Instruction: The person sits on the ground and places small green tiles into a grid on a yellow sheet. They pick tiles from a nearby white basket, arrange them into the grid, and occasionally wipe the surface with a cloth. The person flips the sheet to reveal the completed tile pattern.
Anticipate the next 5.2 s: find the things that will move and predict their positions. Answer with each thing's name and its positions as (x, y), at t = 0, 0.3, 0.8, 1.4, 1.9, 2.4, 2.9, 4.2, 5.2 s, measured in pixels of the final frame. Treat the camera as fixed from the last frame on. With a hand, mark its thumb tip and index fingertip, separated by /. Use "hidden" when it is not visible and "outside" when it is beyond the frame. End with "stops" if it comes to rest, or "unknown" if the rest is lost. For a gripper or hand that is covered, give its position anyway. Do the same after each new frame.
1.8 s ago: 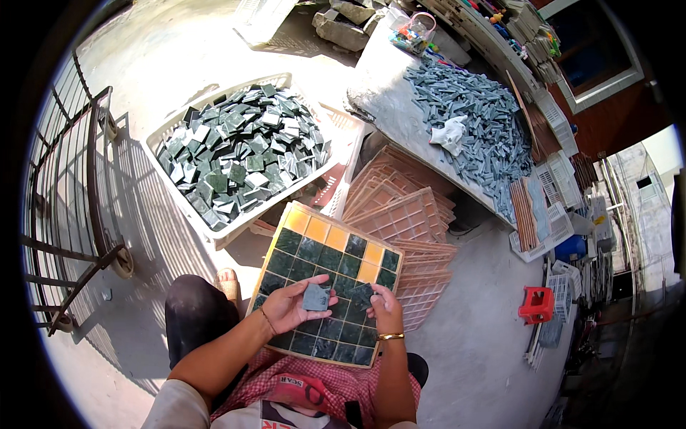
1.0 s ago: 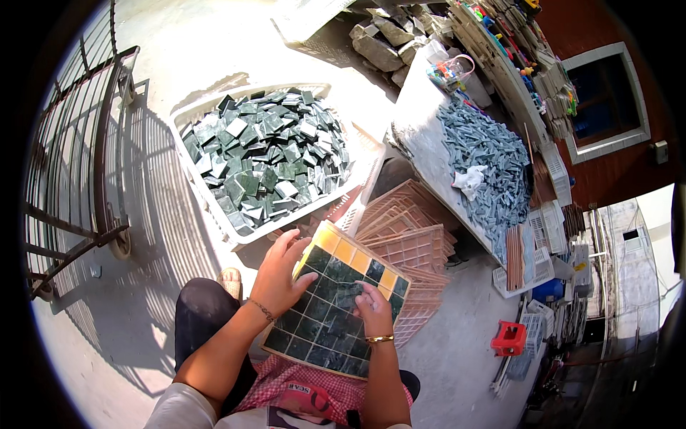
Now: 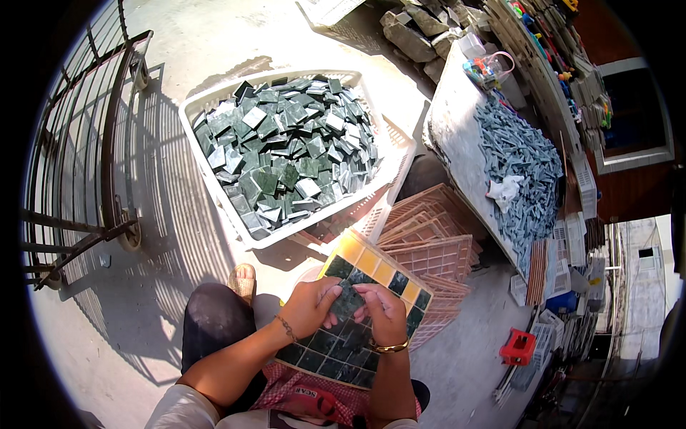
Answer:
dark green square tile: (346, 300) (349, 290) (351, 249) stops
dark green square tile: hidden hidden hidden hidden hidden hidden hidden (359, 215) (385, 265)
left hand: (339, 289)/(345, 291) (324, 279)/(331, 271) (333, 294)/(327, 295) (333, 342)/(326, 335) (331, 316)/(337, 300) (243, 186)/(245, 185) (263, 185)/(265, 172) (342, 226)/(351, 216) (364, 268)/(376, 248)
right hand: (363, 295)/(356, 288) (361, 288)/(358, 279) (360, 251)/(361, 239) (349, 287)/(385, 274) (331, 289)/(367, 271) (326, 288)/(360, 269) (323, 288)/(357, 270) (425, 383)/(430, 377) (406, 393)/(417, 389)

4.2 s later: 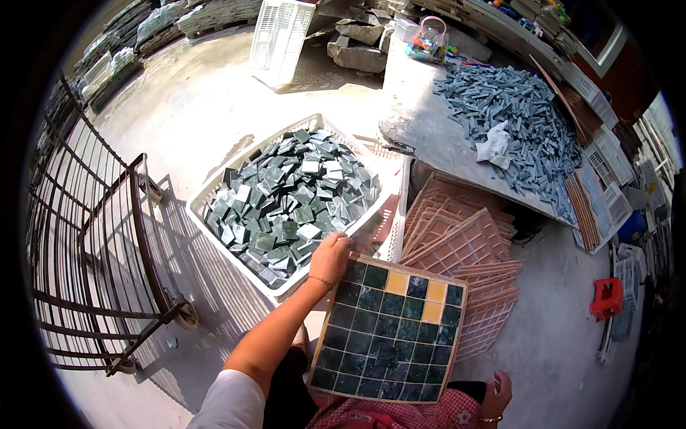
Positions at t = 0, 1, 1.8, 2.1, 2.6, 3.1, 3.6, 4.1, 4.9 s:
dark green square tile: (345, 238) (393, 274) (393, 281) stops
dark green square tile: hidden hidden hidden hidden hidden hidden (296, 227) (372, 364) (430, 315)
dark green square tile with grey back: hidden hidden hidden hidden hidden hidden (292, 224) (371, 368) (377, 347)
left hand: (344, 254)/(348, 242) (382, 284)/(386, 261) (309, 227)/(299, 212) (295, 228)/(289, 207) (284, 224)/(288, 219) (301, 235)/(296, 221) (297, 220)/(302, 221) (369, 357)/(375, 354) (379, 354)/(385, 338)
right hand: (489, 379)/(495, 372) (471, 396)/(482, 388) (481, 395)/(490, 386) (478, 397)/(488, 389) (474, 395)/(483, 387) (476, 396)/(484, 388) (467, 387)/(477, 379) (364, 381)/(379, 354) (441, 313)/(438, 304)

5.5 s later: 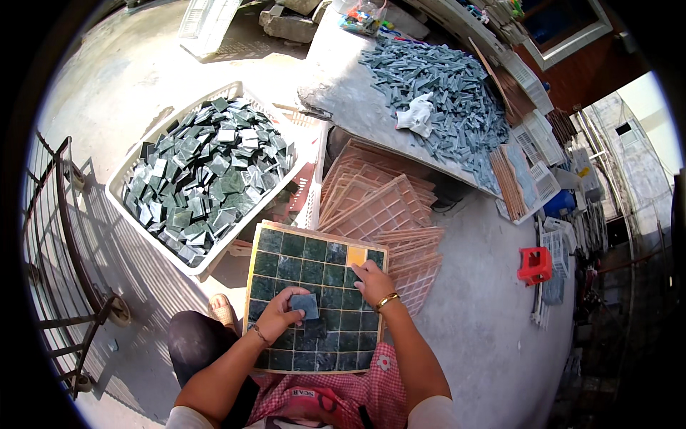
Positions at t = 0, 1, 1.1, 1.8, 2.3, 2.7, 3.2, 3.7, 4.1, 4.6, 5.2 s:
dark green square tile with grey back: (304, 307) (334, 315) (348, 310) (345, 312) (354, 274) (358, 259) stops
mottled dark green square tile: (316, 327) (316, 327) (316, 327) (316, 327) (316, 327) (316, 327) (316, 327) (316, 327) (315, 327) (246, 272) hidden
left hand: (304, 315)/(308, 294) (302, 305)/(304, 315) (307, 311)/(307, 318) (294, 295)/(292, 310) (284, 288)/(285, 304) (284, 288)/(286, 303) (283, 289)/(285, 303) (265, 276)/(269, 290) (255, 280)/(263, 288) (247, 269)/(251, 264) (180, 337)/(175, 319)
right hand: (358, 284)/(354, 266) (345, 315)/(347, 307) (349, 311)/(351, 303) (341, 315)/(343, 304) (355, 288)/(359, 265) (365, 266)/(361, 247) (362, 274)/(383, 253) (355, 276)/(372, 250) (314, 341)/(318, 314) (313, 335)/(327, 305) (393, 348)/(401, 344)

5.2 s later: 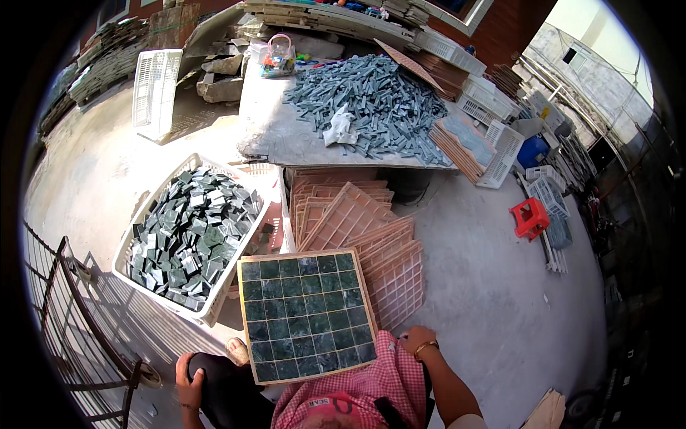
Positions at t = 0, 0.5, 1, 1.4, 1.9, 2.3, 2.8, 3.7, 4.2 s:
white cloth glove: (340, 127) (340, 127) (347, 123) (323, 294) (327, 263) (260, 312) (262, 265) (278, 344) (296, 367)
left hand: (199, 372)/(192, 358) (196, 353)/(195, 356) (195, 351)/(195, 354) (196, 353)/(196, 355) (193, 356)/(192, 359) (199, 349)/(197, 351) (195, 352)/(193, 354) stops
right hand: (397, 338)/(406, 333) (339, 182)/(338, 176) (361, 125)/(364, 123) (339, 290)/(339, 270) (316, 270)/(330, 250) (260, 332)/(248, 314) (255, 278)/(252, 261) (286, 347)/(270, 339) (304, 373)/(289, 364)

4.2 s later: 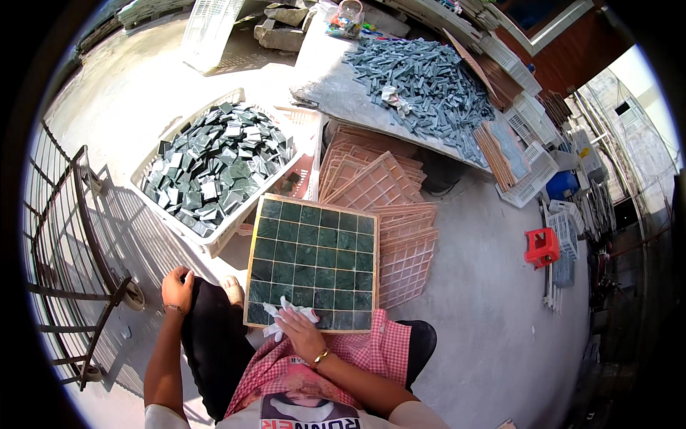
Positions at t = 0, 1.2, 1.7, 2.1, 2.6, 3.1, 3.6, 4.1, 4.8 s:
yellow grid tray with green tiles: (313, 265) (313, 265) (313, 265) (313, 265) (313, 265) (313, 265) (313, 265) (312, 267) (301, 271)
white cloth glove: (288, 319) (257, 269) (326, 295) (301, 348) (324, 333) (374, 236) (391, 200) stops
left hand: (189, 274)/(187, 276) (184, 274)/(182, 275) (184, 278)/(183, 279) (185, 272)/(183, 274) (186, 274)/(183, 276) (188, 277)/(186, 278) (219, 282)/(213, 268) (248, 301)/(239, 284) (231, 288)/(235, 288)
right hand: (294, 326)/(282, 314) (264, 284)/(253, 269) (330, 307)/(322, 299) (317, 347)/(308, 342) (335, 336)/(327, 327) (376, 243)/(380, 232) (383, 274)/(388, 268) (376, 303)/(378, 298) (383, 254)/(380, 264)

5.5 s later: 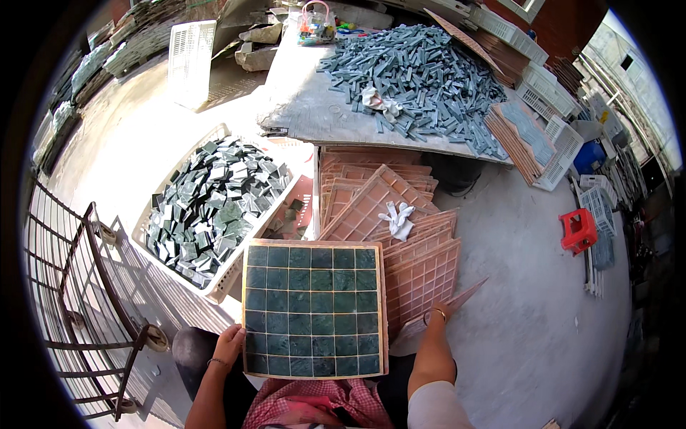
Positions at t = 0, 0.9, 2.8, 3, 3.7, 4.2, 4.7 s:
yellow grid tray with green tiles: (314, 311) (290, 333) (318, 301) (318, 304) hidden hidden hidden
orange plastic tray with flat back: (442, 308) (390, 356) (310, 310) (311, 314) (316, 315) (316, 312) (313, 308)
left hand: (243, 328)/(249, 328) (352, 406)/(368, 376) (256, 326)/(245, 333) (256, 328)/(243, 335) (250, 327)/(242, 334) (251, 308)/(251, 312) (252, 309)/(254, 309)
right hand: (444, 306)/(452, 311) (442, 399)/(449, 363) (386, 321)/(395, 326) (383, 327)/(395, 331) (376, 334)/(388, 340) (381, 316)/(389, 315) (381, 318)/(392, 316)

